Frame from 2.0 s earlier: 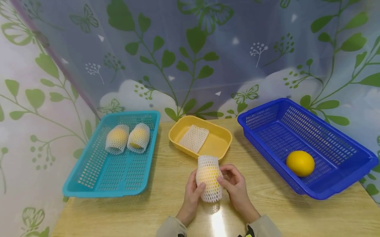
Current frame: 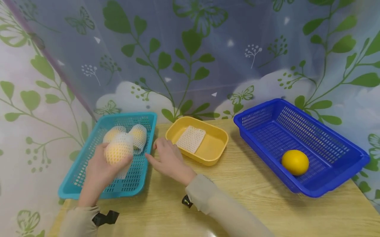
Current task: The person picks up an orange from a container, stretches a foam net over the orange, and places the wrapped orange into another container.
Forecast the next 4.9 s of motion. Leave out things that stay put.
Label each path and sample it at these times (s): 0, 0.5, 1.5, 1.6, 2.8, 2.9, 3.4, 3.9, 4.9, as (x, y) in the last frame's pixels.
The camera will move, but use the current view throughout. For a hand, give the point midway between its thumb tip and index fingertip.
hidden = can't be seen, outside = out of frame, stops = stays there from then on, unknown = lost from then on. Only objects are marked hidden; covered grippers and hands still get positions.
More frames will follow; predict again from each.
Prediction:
orange wrapped in white foam net: (119, 153) (110, 163) (111, 164) (110, 164) (108, 166) stops
left hand: (125, 148) (110, 156) (113, 158) (113, 158) (128, 154) (137, 152) (179, 149) (215, 140) (249, 135)
right hand: (153, 151) (148, 158) (149, 162) (149, 162) (188, 149) (200, 146) (247, 136) (282, 142) unknown

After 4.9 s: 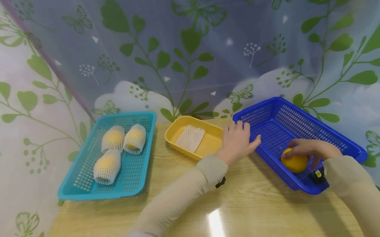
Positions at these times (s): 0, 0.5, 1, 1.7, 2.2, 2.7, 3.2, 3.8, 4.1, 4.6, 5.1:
orange: (294, 160) (293, 160) (293, 160) (294, 151) (290, 139) (264, 138) (232, 156) (213, 180) (210, 185) (209, 188) (207, 188)
left hand: (249, 134) (257, 138) (253, 141) (257, 140) (256, 137) (244, 149) (220, 173) (211, 180) stops

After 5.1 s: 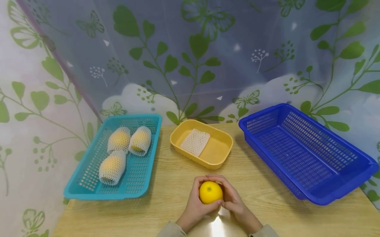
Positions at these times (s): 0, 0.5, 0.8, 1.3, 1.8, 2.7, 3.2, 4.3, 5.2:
white foam net: (195, 142) (195, 142) (195, 142) (195, 142) (195, 142) (195, 141) (197, 140) (201, 139) (210, 139)
left hand: (214, 186) (216, 187) (216, 187) (217, 188) (213, 185) (198, 152) (197, 144) (199, 137) (203, 138)
right hand: (214, 187) (214, 173) (212, 164) (207, 146) (205, 139) (203, 136) (199, 139) (206, 139) (210, 133)

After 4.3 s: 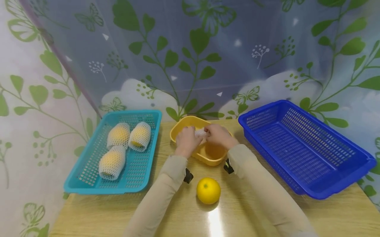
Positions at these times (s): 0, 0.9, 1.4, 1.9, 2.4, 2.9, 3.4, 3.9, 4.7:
white foam net: (201, 135) (210, 135) (213, 153) (218, 166) (215, 173) (213, 181) (212, 189) (207, 194) (207, 185)
left hand: (199, 133) (203, 134) (208, 145) (211, 154) (211, 163) (211, 171) (209, 184) (188, 175) (185, 175)
right hand: (206, 135) (209, 129) (205, 143) (208, 151) unknown

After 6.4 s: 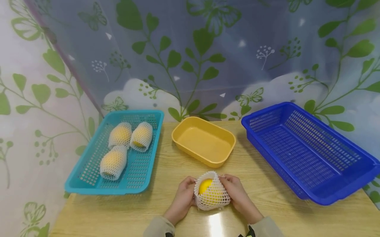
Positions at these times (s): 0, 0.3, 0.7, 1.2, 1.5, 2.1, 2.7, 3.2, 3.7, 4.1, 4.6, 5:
orange: (210, 192) (210, 191) (214, 186) (212, 186) (211, 185) (212, 187) (211, 186) (206, 182) (206, 183) (206, 183) (208, 183) (211, 181)
white foam net: (212, 192) (211, 191) (214, 188) (213, 188) (213, 187) (213, 188) (212, 187) (207, 183) (208, 185) (209, 186) (210, 187) (213, 185)
left hand: (199, 181) (199, 178) (201, 173) (197, 169) (200, 169) (215, 182) (214, 182) (207, 180) (208, 179) (207, 178) stops
right hand: (217, 177) (218, 175) (218, 168) (214, 170) (214, 170) (217, 172) (216, 172) (218, 172) (216, 171) (218, 172) (218, 172) (221, 170)

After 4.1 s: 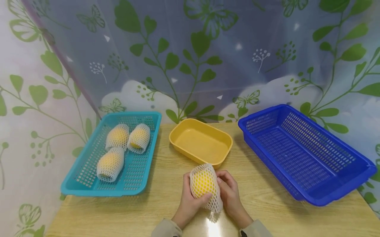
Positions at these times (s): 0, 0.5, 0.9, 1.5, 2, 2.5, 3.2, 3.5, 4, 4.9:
orange: (203, 184) (204, 184) (208, 183) (210, 179) (211, 179) (213, 180) (213, 179) (213, 179) (211, 181) (193, 174)
white foam net: (206, 187) (207, 188) (210, 187) (211, 183) (211, 183) (213, 182) (213, 181) (213, 181) (212, 183) (193, 178)
left hand: (205, 179) (204, 178) (205, 176) (201, 175) (201, 175) (202, 174) (201, 174) (201, 174) (202, 177) (184, 169)
right hand: (215, 173) (215, 173) (218, 172) (221, 172) (222, 172) (224, 171) (223, 171) (223, 170) (220, 172) (212, 163)

